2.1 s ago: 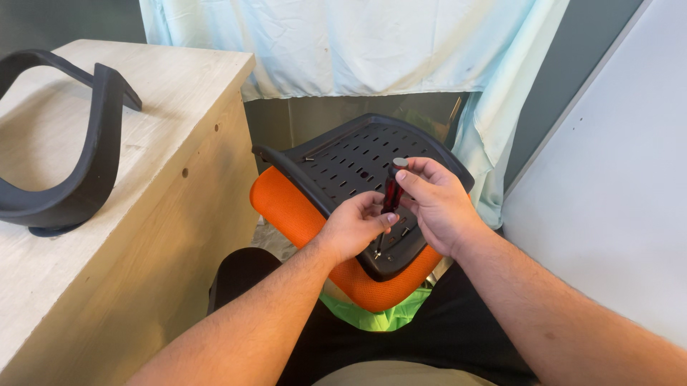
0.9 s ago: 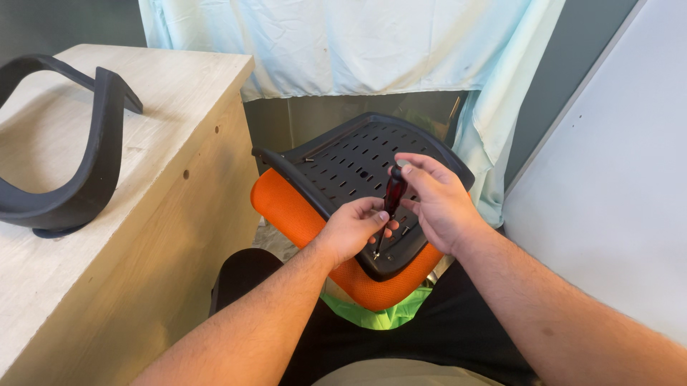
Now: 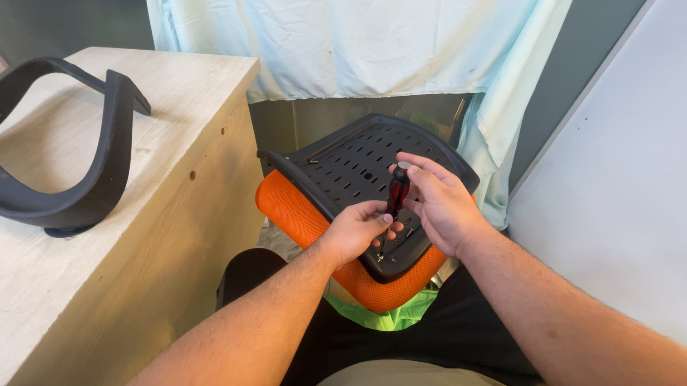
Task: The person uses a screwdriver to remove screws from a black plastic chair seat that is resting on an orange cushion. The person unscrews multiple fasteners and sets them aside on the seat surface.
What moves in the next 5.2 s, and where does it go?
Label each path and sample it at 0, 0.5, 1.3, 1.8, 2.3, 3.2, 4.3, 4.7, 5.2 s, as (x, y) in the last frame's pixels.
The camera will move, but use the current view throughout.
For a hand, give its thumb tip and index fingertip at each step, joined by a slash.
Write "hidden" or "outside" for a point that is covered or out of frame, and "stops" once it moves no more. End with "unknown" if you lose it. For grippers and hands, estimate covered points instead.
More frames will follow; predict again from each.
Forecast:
red and black screwdriver: (393, 207) (395, 210) (396, 209) (396, 209) (394, 207) (399, 208) (406, 213) stops
left hand: (390, 218)/(397, 213) (395, 222)/(398, 212) (396, 224)/(396, 214) (390, 219)/(400, 214) (389, 218)/(397, 211) (397, 227)/(401, 213) (402, 226)/(403, 216) stops
right hand: (417, 171)/(401, 161) (407, 174)/(404, 169) (410, 171)/(403, 169) (415, 173)/(399, 167) (415, 171)/(401, 163) (406, 195)/(402, 168) (420, 173)/(414, 173) (427, 176)/(410, 166) (414, 177)/(409, 171)

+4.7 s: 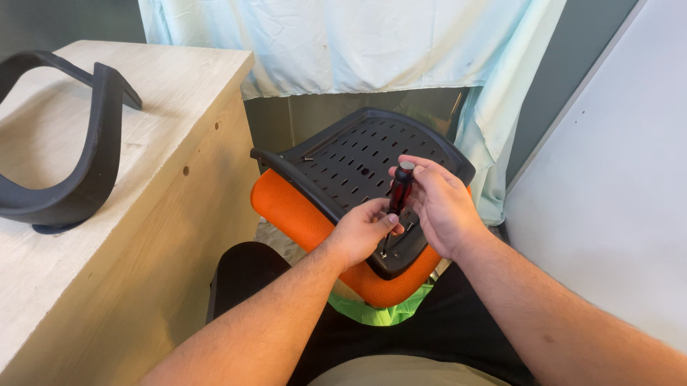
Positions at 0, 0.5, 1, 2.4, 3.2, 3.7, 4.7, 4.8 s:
right hand: (420, 171)/(403, 162) (407, 172)/(402, 166) (412, 173)/(398, 164) (415, 170)/(400, 165) (409, 169)/(401, 168) (405, 170)/(400, 166) (413, 172)/(403, 156) (414, 170)/(399, 161)

